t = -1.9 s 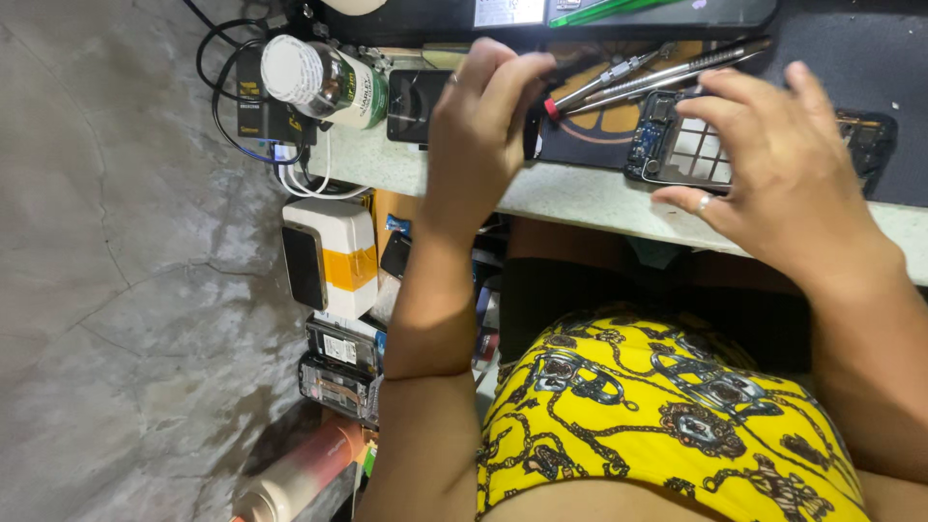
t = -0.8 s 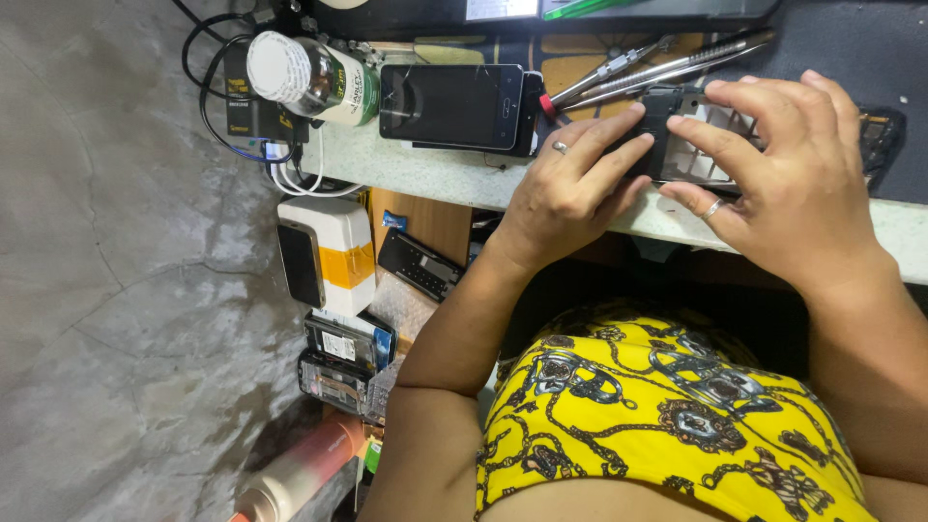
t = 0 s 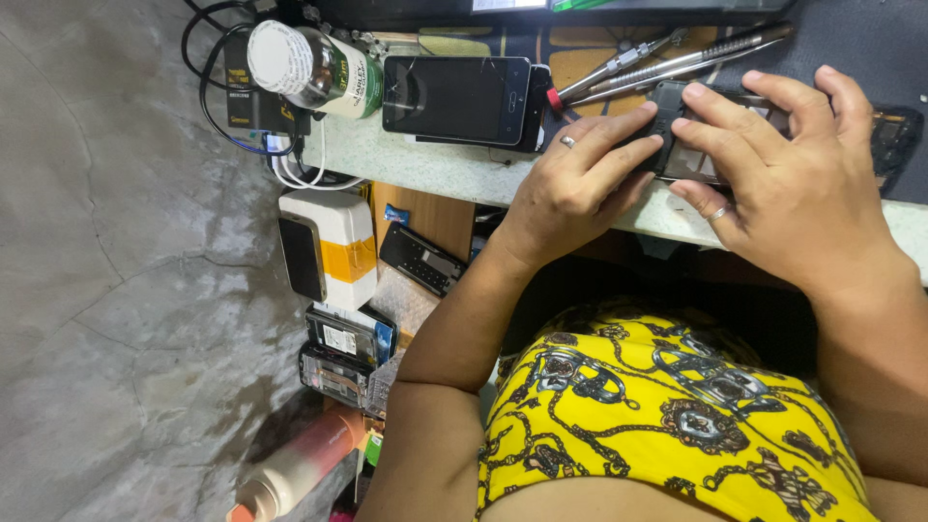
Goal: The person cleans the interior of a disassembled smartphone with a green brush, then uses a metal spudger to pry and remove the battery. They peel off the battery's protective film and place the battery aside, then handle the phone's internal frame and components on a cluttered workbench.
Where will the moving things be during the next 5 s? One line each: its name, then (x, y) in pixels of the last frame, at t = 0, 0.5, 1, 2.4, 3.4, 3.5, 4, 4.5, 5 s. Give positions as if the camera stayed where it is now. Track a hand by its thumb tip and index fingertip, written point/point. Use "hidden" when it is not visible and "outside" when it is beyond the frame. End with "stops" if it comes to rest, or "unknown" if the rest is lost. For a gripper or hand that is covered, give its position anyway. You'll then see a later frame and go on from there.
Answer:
black plastic speaker cover: (661, 126) (664, 125) (661, 127) (659, 115) (647, 76) (600, 92) (644, 210) (647, 211) (634, 220)
disassembled smartphone frame with white grid: (776, 138) (774, 138) (769, 138) (765, 136) (763, 140) (762, 142) (766, 134) (775, 122) (755, 125)
left hand: (647, 179)/(657, 138) (639, 181)/(639, 159) (641, 176)/(638, 157) (614, 168)/(646, 126) (617, 110)/(641, 48) (578, 118)/(603, 63) (642, 151)/(630, 136) (661, 185)/(639, 177) (621, 233)/(622, 189)
right hand: (681, 187)/(686, 127) (680, 186)/(678, 140) (684, 193)/(683, 143) (763, 208)/(793, 168) (770, 210)/(801, 182) (762, 206)/(798, 182) (770, 197)/(800, 169) (771, 192)/(800, 172) (789, 199)/(801, 190)

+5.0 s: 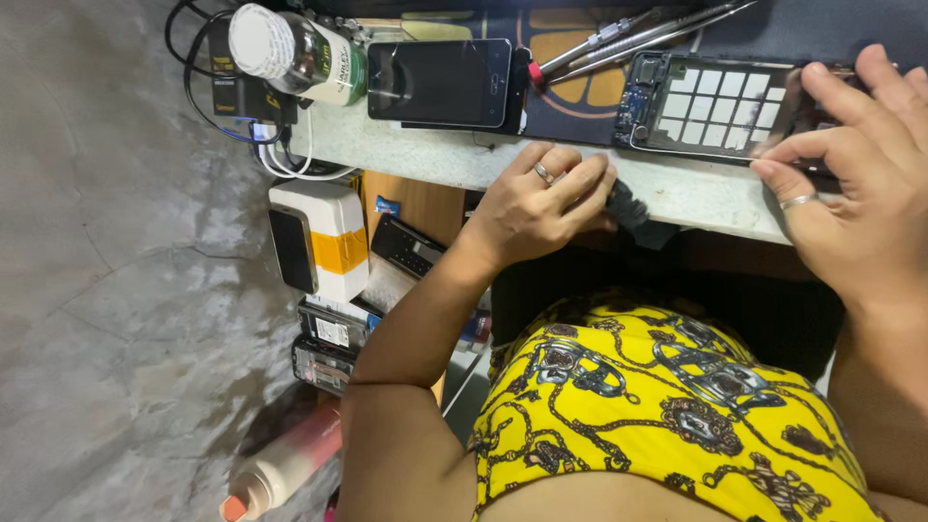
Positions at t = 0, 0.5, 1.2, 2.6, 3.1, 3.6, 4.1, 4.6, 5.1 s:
black plastic speaker cover: (624, 206) (588, 106) stops
left hand: (610, 219)/(611, 174) (608, 135)/(621, 108) (611, 171)/(637, 140) (666, 194)/(691, 146) (723, 204)/(746, 153) (748, 206)/(767, 158) (748, 209)/(763, 152) (736, 217)/(757, 157) (647, 197)/(670, 148)
right hand: (780, 183)/(792, 173) (782, 181)/(799, 170) (788, 187)/(806, 176) (797, 174)/(814, 168) (808, 174)/(819, 168) (813, 174)/(816, 164) (811, 201)/(812, 182) (813, 197)/(796, 163) (820, 216)/(809, 187)

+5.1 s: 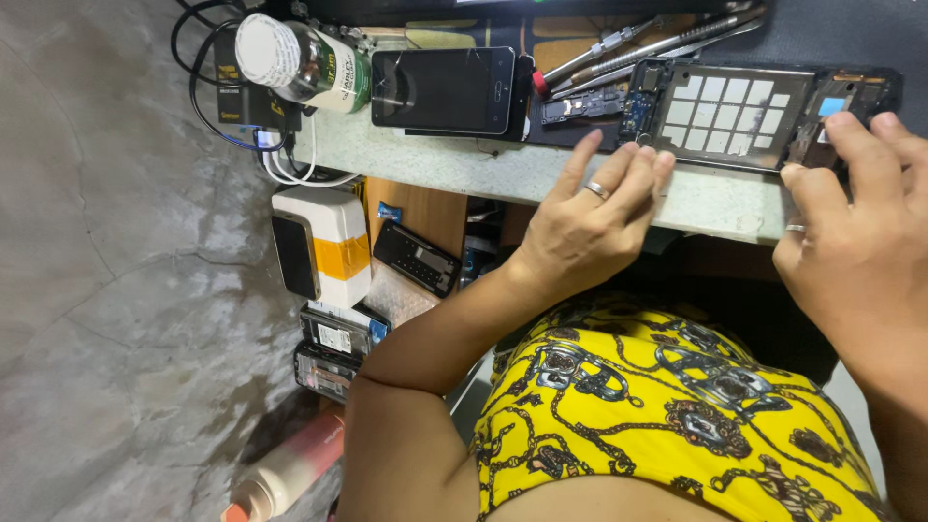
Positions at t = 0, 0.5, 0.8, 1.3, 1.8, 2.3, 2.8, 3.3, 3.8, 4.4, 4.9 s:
left hand: (643, 201)/(664, 152) (655, 199)/(678, 153) (692, 203)/(750, 153) (681, 197)/(768, 156) (723, 210)/(778, 162) (723, 208)/(774, 159) (724, 214)/(743, 176) (724, 212)/(761, 165) (707, 208)/(726, 151) (564, 123)/(570, 103) (574, 118)/(583, 78)
right hand: (814, 218)/(802, 190) (786, 201)/(793, 191) (788, 201)/(798, 193) (782, 199)/(803, 186) (820, 194)/(830, 174) (839, 191)/(836, 166) (772, 197)/(771, 172) (768, 216)/(763, 171) (751, 204)/(756, 170) (727, 206)/(737, 172) (726, 176)/(749, 174)

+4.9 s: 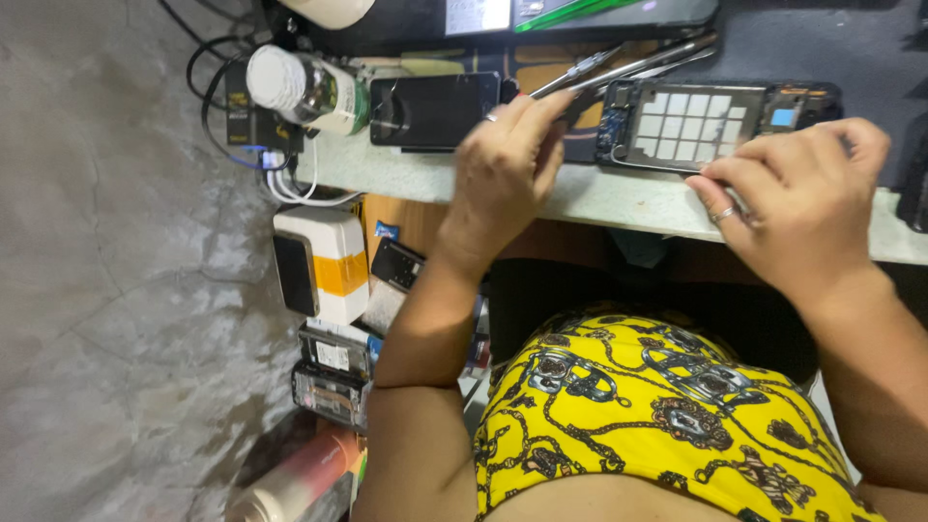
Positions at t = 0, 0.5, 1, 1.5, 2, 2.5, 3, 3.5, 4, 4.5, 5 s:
black plastic speaker cover: (574, 110) (579, 150) (572, 148) (595, 132) (608, 123) (615, 125) (626, 123) stops
left hand: (558, 130)/(565, 94) (567, 155)/(564, 137) (576, 144)/(557, 88) (590, 131)/(583, 86) (612, 115)/(616, 70) (623, 114)/(623, 69) (630, 112)/(631, 76) (598, 130)/(602, 97) (609, 165)/(603, 129) (608, 165)/(609, 115) (609, 157)/(611, 115)
right hand: (702, 183)/(723, 180) (688, 180)/(712, 174) (684, 187)/(640, 169) (678, 193)/(628, 162) (678, 183)/(628, 162) (679, 180)/(629, 164) (681, 182)/(636, 162) (687, 189)/(638, 158) (689, 191)/(638, 161) (684, 194)/(638, 160) (693, 197)/(637, 160)

